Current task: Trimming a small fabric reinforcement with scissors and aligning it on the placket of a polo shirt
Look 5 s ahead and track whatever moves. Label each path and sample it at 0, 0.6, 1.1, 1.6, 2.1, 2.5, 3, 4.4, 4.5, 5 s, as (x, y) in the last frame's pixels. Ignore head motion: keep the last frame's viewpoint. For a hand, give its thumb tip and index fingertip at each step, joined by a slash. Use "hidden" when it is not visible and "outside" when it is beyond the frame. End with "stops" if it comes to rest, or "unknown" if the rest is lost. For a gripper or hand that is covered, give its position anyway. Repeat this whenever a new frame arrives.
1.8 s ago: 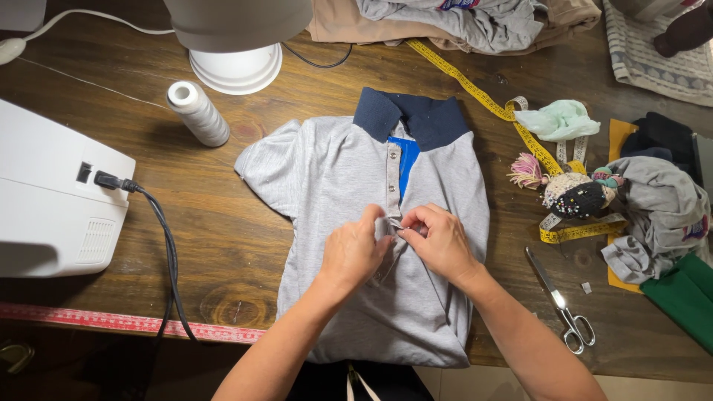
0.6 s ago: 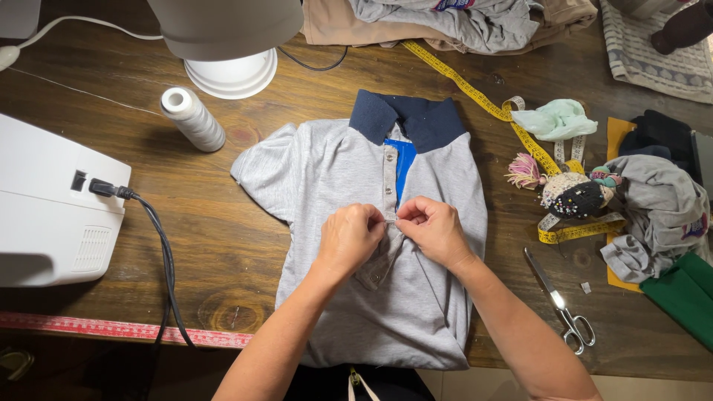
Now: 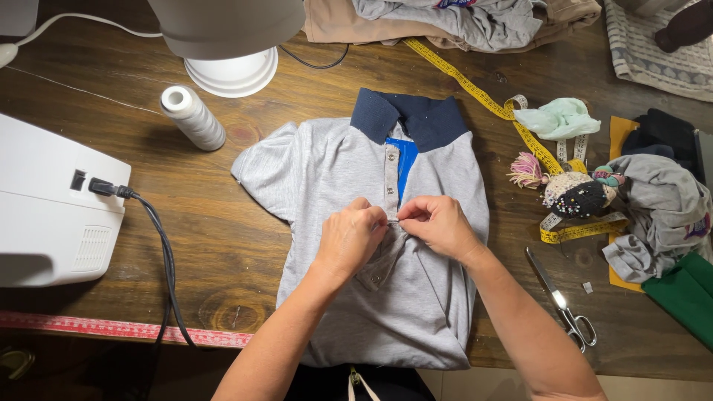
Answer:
right hand: (405, 224)/(398, 216) (408, 222)/(402, 212) (401, 222)/(401, 210) (401, 221)/(400, 211) (395, 209)/(394, 206) (394, 207)/(392, 205) (394, 213)/(389, 207) (399, 222)/(390, 221) (399, 223)/(390, 221) (412, 231)/(398, 233)

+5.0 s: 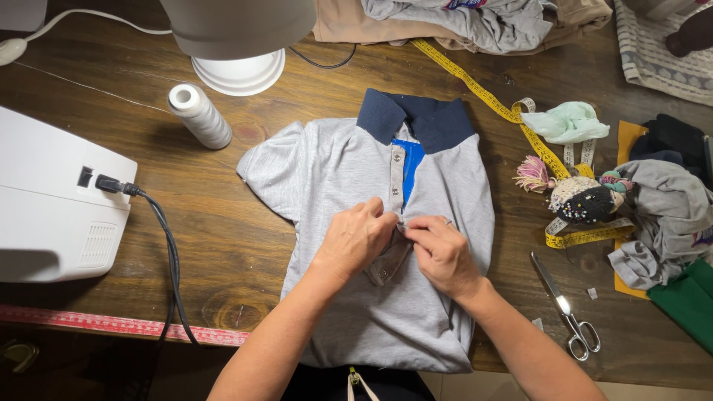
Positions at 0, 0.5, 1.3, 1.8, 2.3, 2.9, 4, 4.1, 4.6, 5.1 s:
left hand: (389, 224)/(384, 228) (390, 224)/(388, 228) (389, 219)/(387, 219) (382, 223)/(389, 214) (383, 215)/(388, 220) (393, 217)/(388, 223) (389, 218)/(396, 222) (387, 220)/(392, 227) (382, 220)/(392, 208) (383, 211)/(395, 200)
right hand: (418, 234)/(404, 236) (411, 219)/(409, 206) (405, 218)/(403, 216) (405, 221)/(400, 219) (395, 276)/(384, 269) (389, 282)/(379, 280) (402, 277)/(389, 270) (401, 279)/(388, 272) (394, 290)/(388, 276) (403, 227)/(405, 219)

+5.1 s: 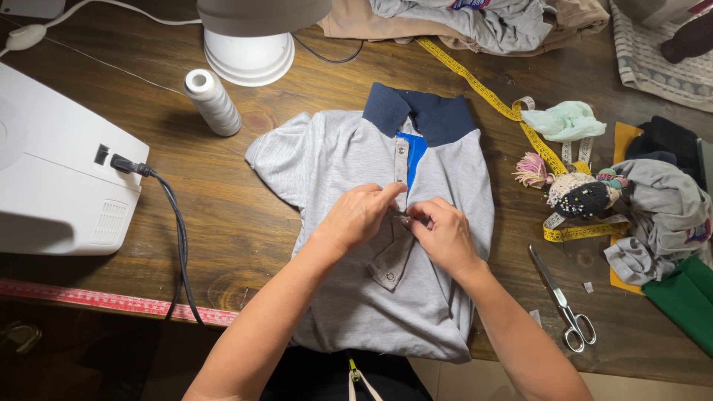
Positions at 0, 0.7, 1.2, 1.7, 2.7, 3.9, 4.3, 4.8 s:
silver metal scissors: (560, 299) (560, 299) (560, 299) (560, 299) (560, 299) (559, 344) (483, 285) (468, 332)
gray fabric strip with snaps: (393, 254) (394, 251) (397, 252) (398, 250) (414, 288) (419, 299) (420, 322) (408, 328)
gray polo shirt with navy collar: (383, 224) (383, 224) (383, 224) (382, 228) (379, 244) (382, 225) stops
left hand: (387, 205)/(400, 194) (396, 230)/(389, 204) (399, 236)/(388, 221) (396, 235)/(393, 213) (415, 284)/(412, 279) (418, 285)/(413, 285) (424, 311)/(410, 313) (414, 323)/(417, 319)
right hand: (406, 222)/(408, 214) (411, 217)/(410, 213) (410, 225)/(407, 219) (409, 225)/(403, 221) (417, 272)/(413, 268) (557, 386)/(564, 356) (438, 324)/(453, 313) (456, 374)/(461, 345)

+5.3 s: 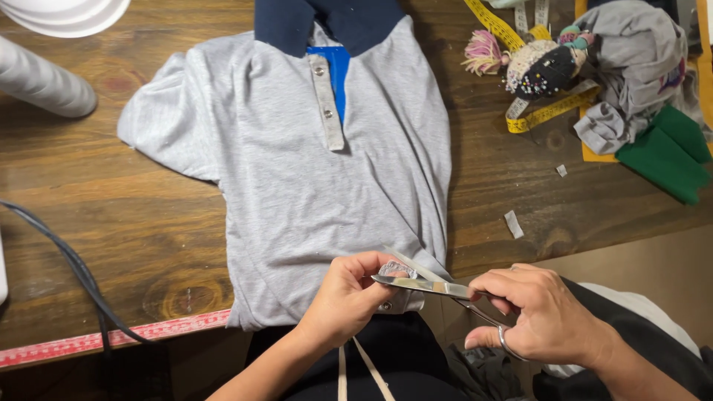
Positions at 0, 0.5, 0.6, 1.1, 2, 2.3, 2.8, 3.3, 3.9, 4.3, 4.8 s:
silver metal scissors: (448, 290) (463, 291) (469, 290) (518, 299) (552, 302) (554, 304) (586, 291) (531, 195) (528, 188) (524, 177) (524, 177)
gray fabric strip with snaps: (401, 287) (426, 293) (437, 292) (485, 291) (533, 293) (537, 293) (534, 292) (475, 287) (392, 262) (377, 245) (359, 217)
gray polo shirt with navy collar: (325, 167) (334, 166) (337, 165) (344, 157) (380, 148) (386, 146) (380, 148) (345, 158) (330, 166) (327, 158) (321, 155)
left hand: (407, 277)/(410, 278) (429, 281)/(434, 283) (437, 279)/(442, 281) (486, 277)/(486, 284) (533, 282)/(525, 293) (537, 283)/(528, 294) (536, 279)/(538, 285) (476, 266)/(479, 268) (388, 239)/(397, 238) (370, 239)/(382, 236) (341, 204)/(348, 211)
right hand: (463, 348)/(475, 302) (476, 341)/(496, 307) (481, 340)/(503, 307) (526, 336)/(548, 311) (553, 349)/(576, 312) (555, 341)/(579, 314) (565, 315)/(584, 307) (503, 229)/(533, 223) (540, 216)/(538, 190) (400, 229)/(385, 205) (357, 194)/(353, 189)

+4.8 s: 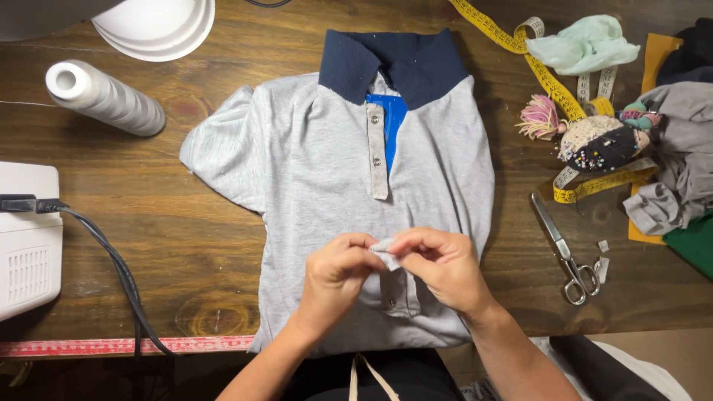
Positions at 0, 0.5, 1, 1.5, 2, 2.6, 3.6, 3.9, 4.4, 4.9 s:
gray fabric strip with snaps: (394, 276) (392, 254) (391, 246) (389, 239) (391, 233) (389, 231) (389, 231) (389, 232) stops
left hand: (378, 258)/(385, 268) (380, 225)/(378, 224) (372, 222)/(375, 215) (370, 214)/(378, 204) (365, 201)/(370, 196) (366, 192)/(364, 185) (364, 191)/(371, 183) (365, 190)/(370, 183) (364, 225)/(373, 209) (367, 233)/(369, 199)
right hand: (395, 252)/(393, 247) (391, 212)/(382, 206) (382, 195)/(376, 183) (380, 182)/(377, 179) (384, 181)/(378, 179) (385, 183)/(379, 178) (384, 188)/(381, 179) (384, 187)/(384, 184) (383, 185)/(383, 181) (375, 185)/(368, 182)

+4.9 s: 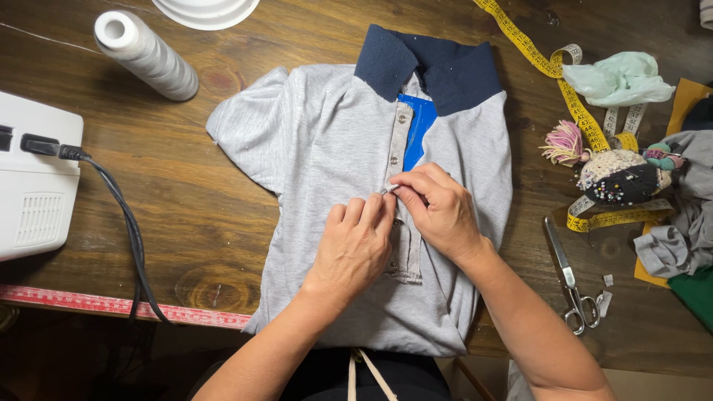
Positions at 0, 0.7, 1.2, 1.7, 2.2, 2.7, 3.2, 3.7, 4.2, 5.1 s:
left hand: (381, 232)/(390, 197) (379, 225)/(386, 206) (383, 222)/(382, 211) (370, 208)/(376, 205) (366, 204)/(372, 207) (379, 194)/(378, 200) (367, 191)/(386, 184) (381, 176)/(382, 187) (377, 181)/(376, 184) (386, 256)/(372, 251)
right hand: (397, 185)/(390, 180) (397, 187)/(386, 188) (395, 191)/(390, 191) (398, 202)/(391, 198) (404, 203)/(392, 199) (401, 201)/(393, 197) (401, 202)/(399, 195) (405, 204)/(392, 197) (406, 202)/(394, 200) (404, 200)/(389, 193)

